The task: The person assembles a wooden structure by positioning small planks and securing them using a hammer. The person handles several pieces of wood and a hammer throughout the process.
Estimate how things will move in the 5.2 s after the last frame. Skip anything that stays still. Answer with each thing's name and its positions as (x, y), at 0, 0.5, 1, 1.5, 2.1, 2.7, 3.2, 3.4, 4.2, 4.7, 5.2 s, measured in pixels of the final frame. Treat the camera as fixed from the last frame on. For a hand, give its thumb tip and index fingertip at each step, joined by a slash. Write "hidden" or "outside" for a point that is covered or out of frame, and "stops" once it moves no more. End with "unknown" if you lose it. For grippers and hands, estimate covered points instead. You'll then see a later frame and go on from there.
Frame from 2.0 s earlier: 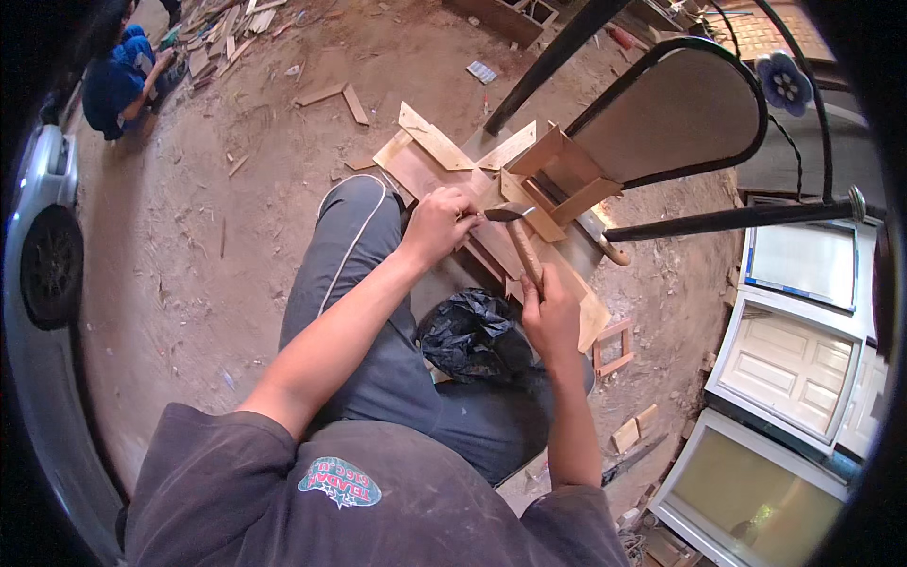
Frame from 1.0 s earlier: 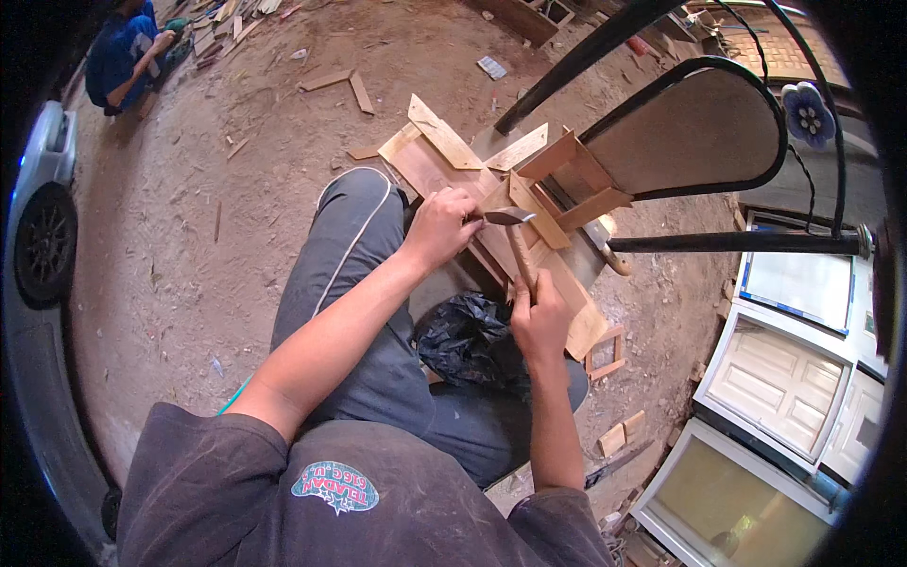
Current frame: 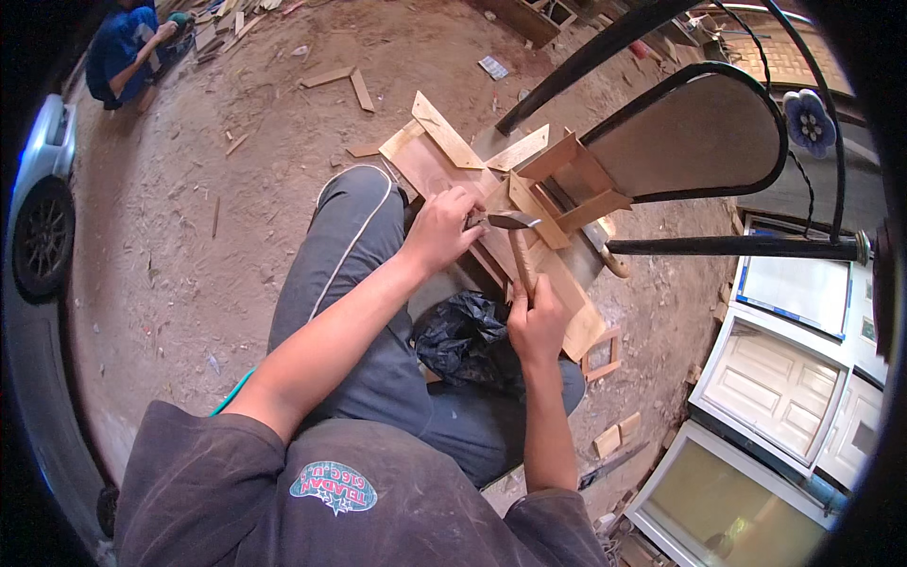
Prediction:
wooden-handled hammer: (523, 261) (523, 259) (521, 255) (538, 261) (533, 256) (519, 256) (523, 257) (535, 257) (559, 315) (546, 367) (532, 368)
left hand: (485, 230)/(478, 213) (500, 251)/(473, 189) (501, 248)/(473, 187) (500, 250)/(474, 191) (500, 250)/(474, 190) (501, 251)/(474, 190) (502, 252)/(474, 191) (503, 251)/(475, 189) (477, 249)/(449, 235) (474, 232)/(458, 245) (479, 224)/(476, 234)
right hand: (517, 281)/(527, 290) (517, 280)/(525, 288) (518, 277)/(527, 286) (528, 278)/(533, 285) (525, 275)/(533, 285) (525, 279)/(537, 288) (521, 280)/(533, 292) (526, 276)/(536, 286) (548, 326)/(553, 338) (537, 376)/(540, 389) (527, 371)/(533, 383)

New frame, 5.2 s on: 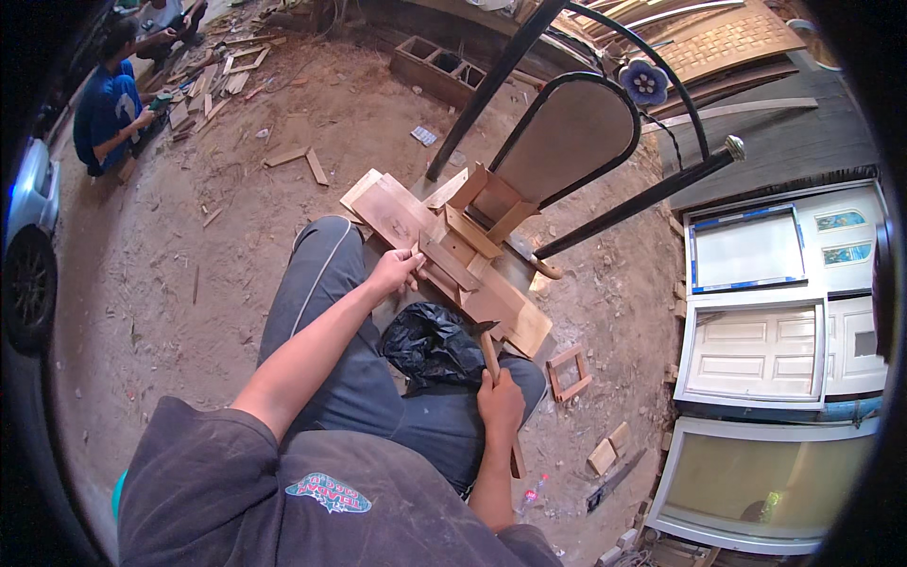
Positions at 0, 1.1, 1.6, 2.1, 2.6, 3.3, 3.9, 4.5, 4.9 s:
wooden-handled hammer: (493, 369) (488, 367) (487, 368) (487, 368) (479, 338) (485, 329) (498, 336) (502, 353) (490, 348)
small frame of light wooden slats: (446, 255) (421, 253) (425, 255) (425, 261) (435, 268) (433, 269) (432, 271) (442, 263) (436, 264)
left hand: (424, 254)/(423, 265) (426, 294)/(424, 294) (435, 294)/(437, 305) (420, 291)/(418, 301) (434, 301)/(435, 311) (435, 299)/(435, 313) (435, 300)/(436, 318) (477, 253)/(484, 240) (484, 284)/(496, 276)
right hand: (489, 371)/(497, 383) (485, 371)/(494, 382) (484, 372)/(492, 383) (484, 371)/(492, 382) (474, 343)/(487, 351) (484, 341)/(494, 348) (492, 346)/(498, 363) (498, 361)/(504, 374) (487, 356)/(497, 358)

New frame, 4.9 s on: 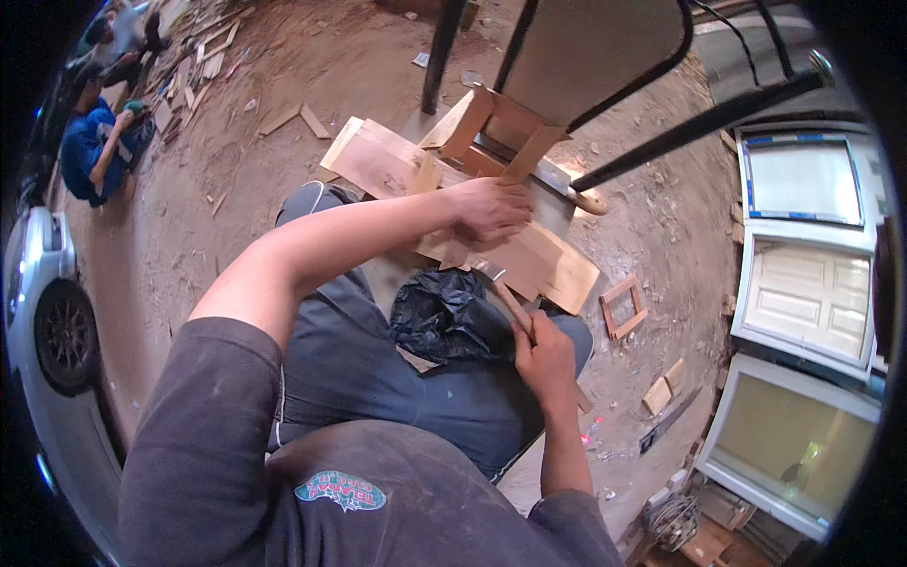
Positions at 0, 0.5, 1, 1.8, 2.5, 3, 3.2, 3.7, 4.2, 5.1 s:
wooden-handled hammer: (520, 315) (506, 291) (507, 297) (517, 292) (522, 302) (509, 287) (527, 314) (525, 299) (550, 289) (519, 282)
right hand: (516, 325)/(529, 326) (508, 308)/(520, 300) (517, 308)/(521, 295) (524, 304)/(535, 297) (519, 310)/(529, 303) (526, 309)/(534, 299) (521, 311)/(531, 306) (528, 313)/(534, 297) (543, 301)/(549, 290) (530, 298)/(538, 285)

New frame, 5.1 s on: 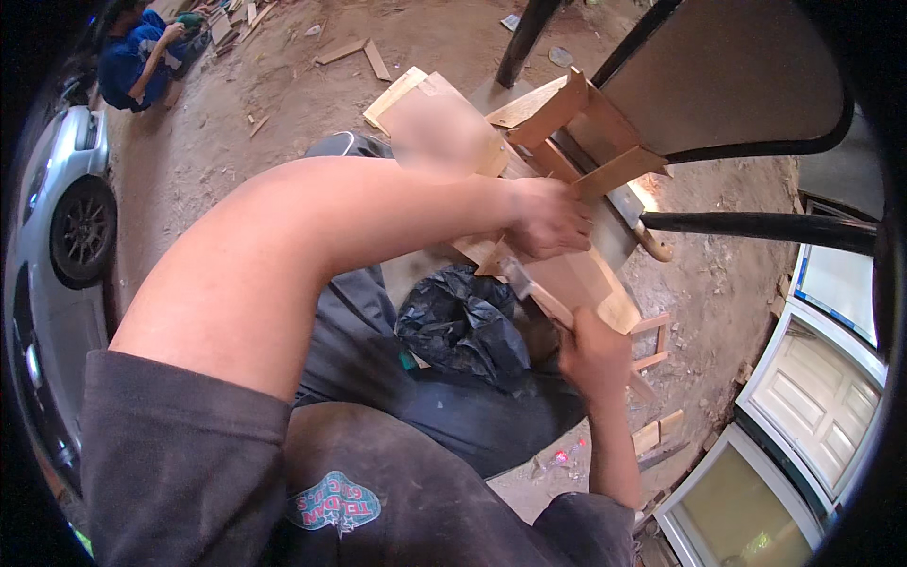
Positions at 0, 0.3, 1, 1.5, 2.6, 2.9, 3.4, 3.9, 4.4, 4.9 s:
wooden-handled hammer: (554, 309) (558, 304) (574, 367) (551, 404) (553, 391) (548, 372) (549, 308) (547, 295) (558, 328) (548, 304)
left hand: (561, 248)/(582, 241) (563, 250)/(583, 244) (562, 245)/(579, 238) (473, 251)/(529, 244) (485, 234)/(535, 224) (571, 220)/(597, 205) (557, 227)/(572, 217) (562, 231)/(570, 226) stops
right hand: (560, 331)/(573, 320) (565, 325)/(579, 321) (565, 386)/(575, 397) (540, 412)/(538, 419) (543, 400)/(546, 411) (540, 386)/(549, 394) (551, 326)/(565, 328) (559, 313)/(568, 307) (550, 328)/(562, 317) (554, 322)/(567, 316)

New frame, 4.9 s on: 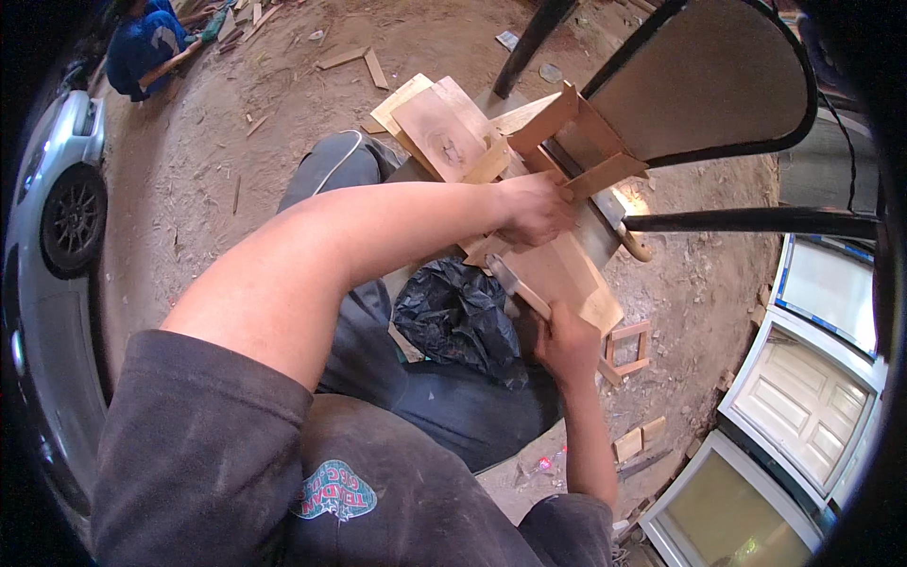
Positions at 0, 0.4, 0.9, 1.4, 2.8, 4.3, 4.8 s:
wooden-handled hammer: (534, 301) (548, 317) (531, 310) (530, 291) (533, 300) (504, 432) (510, 435)
small frame of light wooden slats: (492, 204) (491, 204) (494, 204) (495, 204) (497, 203) (498, 200) (510, 200)
left hand: (550, 233)/(559, 227) (542, 233)/(557, 228) (537, 232)/(558, 228) (542, 235)/(560, 228) (552, 235)/(561, 229) (428, 208)/(481, 170) (454, 185)/(490, 169)
right hand: (540, 317)/(553, 312) (535, 315)/(547, 312) (540, 328)/(552, 322) (538, 315)/(555, 317) (530, 314)/(547, 320) (494, 435)/(499, 446) (499, 438)/(502, 450)

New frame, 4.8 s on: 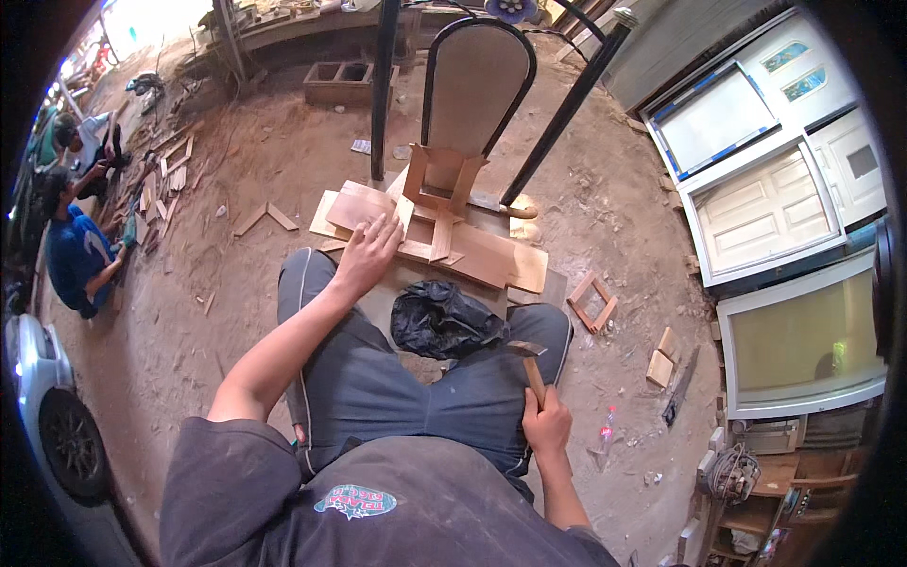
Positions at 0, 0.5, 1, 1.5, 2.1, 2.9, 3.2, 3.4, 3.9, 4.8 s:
wooden-handled hammer: (536, 383) (545, 373) (505, 325) (507, 332) (479, 324) (482, 318) (485, 323) (489, 326) (482, 329) (480, 328)
small frame of light wooden slats: (422, 234) (401, 204) (417, 292) (430, 318) (413, 314) (414, 317) (418, 311) (419, 310) (417, 299) (409, 305)
left hand: (384, 249)/(399, 225) (365, 198)/(369, 202) (348, 263)/(374, 268) (345, 290)/(342, 286) (362, 394)/(311, 366) (376, 322)/(375, 310) (381, 325)/(376, 317) (390, 332)/(387, 330) (400, 368)/(401, 366) (418, 335)/(412, 350)
right hand: (530, 389)/(541, 400) (533, 378)/(534, 390) (505, 298)/(495, 309) (498, 314)/(497, 320) (474, 305)/(467, 316) (475, 306)/(470, 315) (479, 306)/(472, 316) (480, 306)/(474, 317) (480, 301)/(474, 311) (473, 308)/(468, 317)

